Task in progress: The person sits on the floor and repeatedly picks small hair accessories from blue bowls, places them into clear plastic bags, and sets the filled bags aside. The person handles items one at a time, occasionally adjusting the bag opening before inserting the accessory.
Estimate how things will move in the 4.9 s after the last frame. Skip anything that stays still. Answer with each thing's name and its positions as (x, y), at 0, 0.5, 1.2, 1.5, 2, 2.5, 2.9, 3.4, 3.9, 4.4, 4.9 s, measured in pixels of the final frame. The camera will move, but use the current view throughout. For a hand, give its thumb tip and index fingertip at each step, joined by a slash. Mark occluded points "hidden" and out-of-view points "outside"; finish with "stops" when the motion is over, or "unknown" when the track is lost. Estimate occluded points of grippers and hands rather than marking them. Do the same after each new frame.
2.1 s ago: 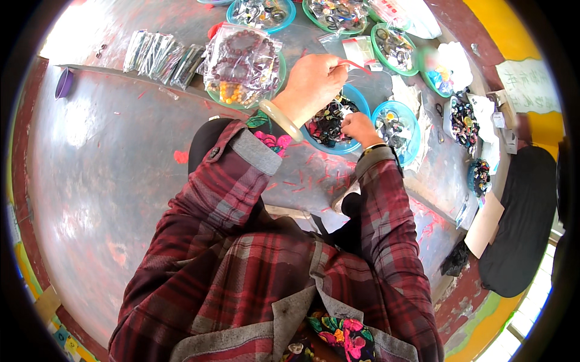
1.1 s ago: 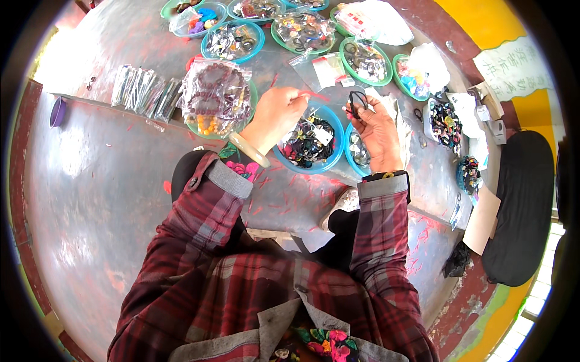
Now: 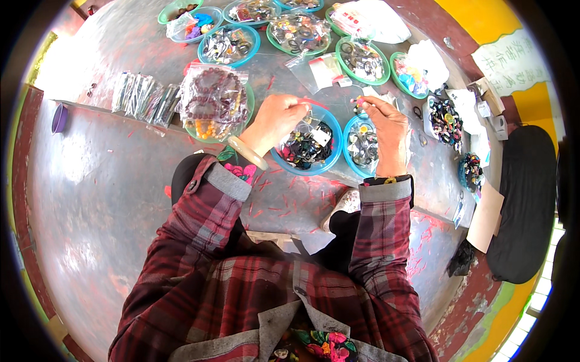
black beaded hair tie: (361, 106) (325, 118) (328, 128) (328, 129) (327, 128) (331, 97) (331, 112) (326, 123) (316, 125) (320, 118) (325, 120)
small clear plastic bag: (313, 110) (317, 121) (318, 133) (318, 133) (316, 138) (318, 123) (319, 127) (322, 123) (319, 120) (322, 114) (326, 115)
left hand: (306, 108)/(305, 107) (314, 119)/(311, 118) (318, 129)/(322, 127) (317, 129)/(321, 131) (319, 126)/(328, 128) (311, 99)/(325, 99) (318, 109)/(330, 112) (320, 107)/(331, 109) (315, 102)/(329, 105) (312, 96)/(327, 95) (319, 103)/(328, 104)
right hand: (367, 104)/(366, 98) (332, 122)/(327, 114) (329, 129)/(324, 123) (334, 126)/(328, 119) (329, 131)/(319, 110) (345, 120)/(353, 99) (336, 123)/(340, 113) (339, 120)/(340, 109) (342, 114)/(343, 103) (333, 115)/(332, 110) (344, 107)/(339, 104)

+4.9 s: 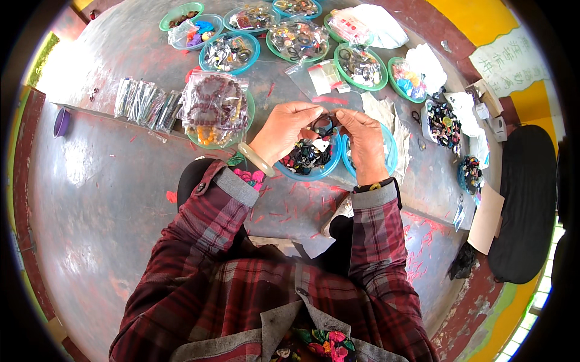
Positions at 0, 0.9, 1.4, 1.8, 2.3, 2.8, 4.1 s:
black beaded hair tie: (323, 126) (323, 131) (322, 133) (315, 138) hidden hidden hidden
small clear plastic bag: (324, 121) (325, 123) (325, 123) (318, 129) stops
left hand: (317, 110)/(325, 111) (316, 108)/(323, 108) (314, 110)/(323, 111) (320, 117)/(329, 117) (319, 124)/(324, 122) (316, 129)/(322, 126) (315, 122)/(321, 120)
right hand: (340, 113)/(336, 110) (343, 110)/(339, 113) (345, 110)/(343, 112) (328, 121)/(327, 113) (328, 124)/(327, 117) (327, 126)/(326, 122) (328, 124)/(329, 118)

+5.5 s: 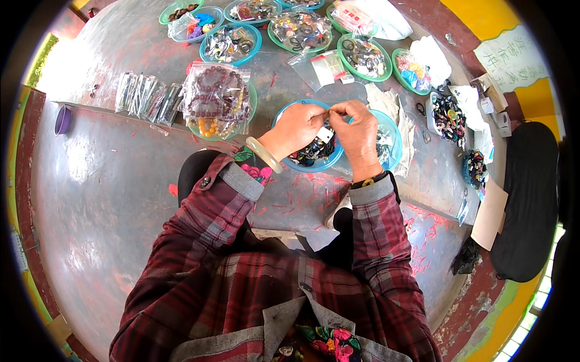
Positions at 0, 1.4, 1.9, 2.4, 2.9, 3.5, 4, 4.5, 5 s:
black beaded hair tie: hidden (325, 130) (325, 132) (321, 132) (329, 133) (339, 135) (335, 131) (340, 139) (339, 143)
small clear plastic bag: (324, 125) (313, 134) (314, 136) (310, 135) (320, 135) (333, 135) (333, 131) (338, 136) (337, 141)
right hand: (334, 114)/(336, 112) (403, 240)/(401, 239) (396, 249)/(399, 246) (402, 263)/(402, 256) (412, 264)/(409, 260) (374, 140)/(372, 127) (350, 121)/(349, 119) (352, 128)/(350, 121) (354, 130)/(350, 125)

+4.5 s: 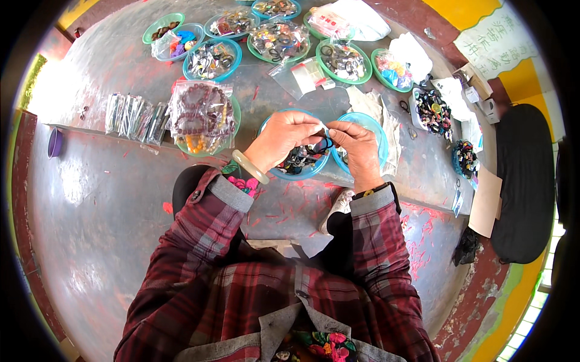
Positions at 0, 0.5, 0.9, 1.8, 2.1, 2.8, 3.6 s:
right hand: (331, 132)/(329, 126) (334, 134)/(329, 130) (334, 134)/(329, 130) (325, 128)/(323, 123) (330, 127)/(327, 123) (332, 126)/(329, 122) (338, 122)/(335, 122)

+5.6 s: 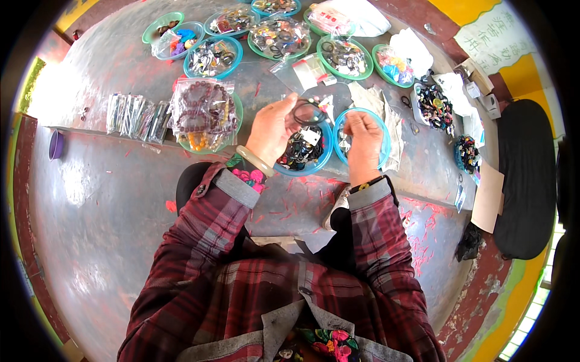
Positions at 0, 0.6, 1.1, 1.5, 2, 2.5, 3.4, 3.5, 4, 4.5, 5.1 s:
black beaded hair tie: (309, 112) (312, 109) (319, 119) (322, 124) (321, 126) (328, 122) (315, 124) (316, 123) (325, 117) (326, 115) (329, 115)
small clear plastic bag: (314, 110) (316, 107) (319, 119) (322, 124) (321, 124) (324, 120) (316, 122) (318, 119) (326, 117) (327, 113) (329, 112)
left hand: (292, 95)/(305, 100) (293, 93)/(305, 98) (315, 114)/(319, 116) (314, 113)/(319, 116) (313, 111)/(320, 116) (320, 122)/(322, 124) (306, 105)/(311, 114) (308, 105)/(312, 114) (317, 117)/(318, 119) (313, 119)/(316, 119) (311, 116)/(315, 111)
right hand: (352, 112)/(346, 117) (336, 116)/(333, 122) (337, 115)/(334, 120) (336, 117)/(334, 120) (341, 116)/(336, 115) (347, 114)/(343, 113) (329, 125)/(326, 130) (331, 123)/(327, 127) (337, 117)/(334, 122) (336, 117)/(332, 119) (348, 112)/(341, 114)

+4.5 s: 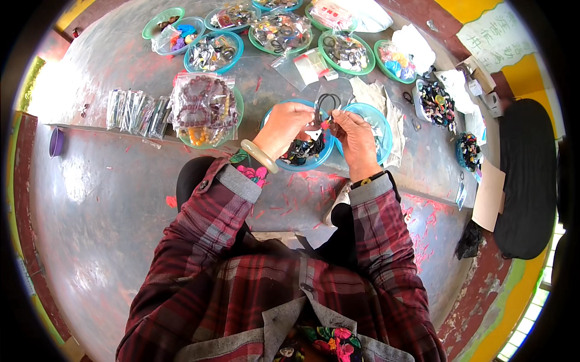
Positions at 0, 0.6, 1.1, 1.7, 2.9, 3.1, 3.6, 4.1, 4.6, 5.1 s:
black beaded hair tie: (327, 110) (331, 110) (331, 113) (329, 107) (372, 128) (359, 126) hidden hidden hidden hidden
small clear plastic bag: (328, 108) (331, 107) (332, 110) (329, 104) (371, 127) (359, 127) hidden hidden hidden hidden
left hand: (314, 113)/(317, 113) (312, 110)/(316, 105) (316, 115)/(320, 114) (314, 109)/(317, 110) (298, 100)/(304, 101) (292, 93)/(299, 92) (218, 67)/(226, 75) (225, 70)/(233, 78) (230, 72)/(240, 81) (231, 73)/(242, 81)
right hand: (338, 111)/(333, 114) (349, 106)/(343, 108) (355, 106)/(349, 108) (340, 109)/(334, 111) (380, 133)/(378, 134) (382, 131)/(379, 133) (335, 114)/(336, 123) (270, 146)/(276, 147) stops

